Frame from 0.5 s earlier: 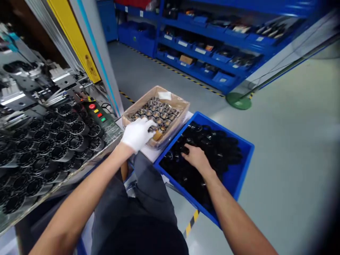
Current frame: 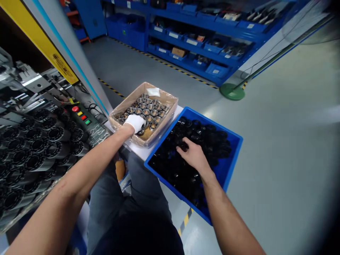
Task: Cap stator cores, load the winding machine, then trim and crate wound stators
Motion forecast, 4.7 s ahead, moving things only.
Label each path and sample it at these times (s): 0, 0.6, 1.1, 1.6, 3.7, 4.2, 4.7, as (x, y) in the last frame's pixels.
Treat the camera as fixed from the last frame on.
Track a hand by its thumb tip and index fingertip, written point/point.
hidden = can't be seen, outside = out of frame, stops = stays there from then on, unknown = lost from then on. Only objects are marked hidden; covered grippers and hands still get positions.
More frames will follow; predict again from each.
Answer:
pair of steel stator cores: hidden (123, 186) (105, 215) (101, 222) (94, 208) (99, 205) (96, 211)
handful of black plastic end caps: (183, 146) (156, 183) (114, 196) (121, 199) (118, 221) (108, 202) (104, 201)
right hand: (175, 146)/(178, 145) (145, 188)/(142, 188) (108, 201)/(102, 197) (111, 200)/(103, 202) (107, 218)/(101, 206) (99, 209)/(99, 201) (99, 215)/(101, 195)

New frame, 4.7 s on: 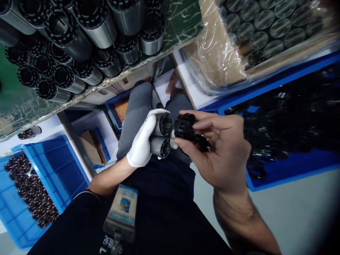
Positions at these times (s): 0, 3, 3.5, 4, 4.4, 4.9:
pair of steel stator cores: (161, 135) (42, 89) (33, 44) hidden hidden hidden
handful of black plastic end caps: hidden hidden hidden hidden (251, 118) (262, 122)
left hand: (151, 111)/(167, 114) (71, 97)/(37, 66) (58, 53)/(22, 14) unknown

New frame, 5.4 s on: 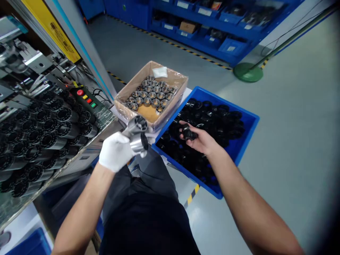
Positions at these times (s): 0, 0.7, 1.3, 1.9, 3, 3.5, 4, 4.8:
pair of steel stator cores: (137, 135) (116, 191) (117, 191) (117, 190) (110, 189) (108, 190) (104, 185) (104, 183)
handful of black plastic end caps: (188, 132) (181, 143) (132, 194) (131, 183) (125, 190) (125, 191) (130, 187) (120, 196)
left hand: (134, 137)/(145, 124) (107, 184)/(121, 180) unknown
right hand: (184, 130)/(179, 125) (175, 132)/(172, 133) (126, 192)/(129, 179) (127, 179)/(117, 177) (121, 184)/(111, 185) (123, 184)/(109, 186) (119, 198)/(116, 173) (114, 199)/(104, 186)

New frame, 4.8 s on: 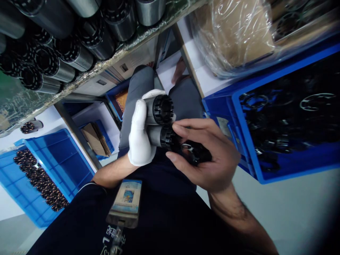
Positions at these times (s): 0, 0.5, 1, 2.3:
pair of steel stator cores: (159, 121) (163, 121) (167, 120) (165, 136)
handful of black plastic end caps: (195, 152) (192, 150) (194, 147) (200, 134)
right hand: (166, 146)/(169, 128) (162, 146)/(173, 131) (162, 144)/(182, 128) (176, 138)/(186, 110)

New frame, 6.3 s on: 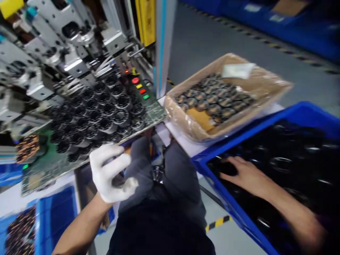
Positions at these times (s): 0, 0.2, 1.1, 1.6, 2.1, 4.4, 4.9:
pair of steel stator cores: hidden hidden (199, 105) (182, 180) (155, 188) hidden (150, 178)
handful of black plastic end caps: hidden (231, 168) (255, 159) (248, 198) (175, 201) (166, 218) (169, 207)
left hand: (137, 175)/(130, 155) (194, 125)/(197, 114) (199, 104)/(201, 100) (175, 159)/(189, 170) (147, 169)/(160, 164) unknown

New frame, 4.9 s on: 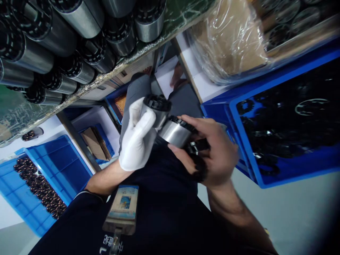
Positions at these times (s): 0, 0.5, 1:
pair of steel stator cores: (167, 122) (162, 130) hidden
handful of black plastic end caps: (197, 154) (202, 150) (196, 150)
left hand: (154, 102)/(152, 97) (149, 108)/(166, 119) unknown
right hand: (169, 144)/(178, 118) (177, 130)/(186, 134) (179, 138)/(187, 132)

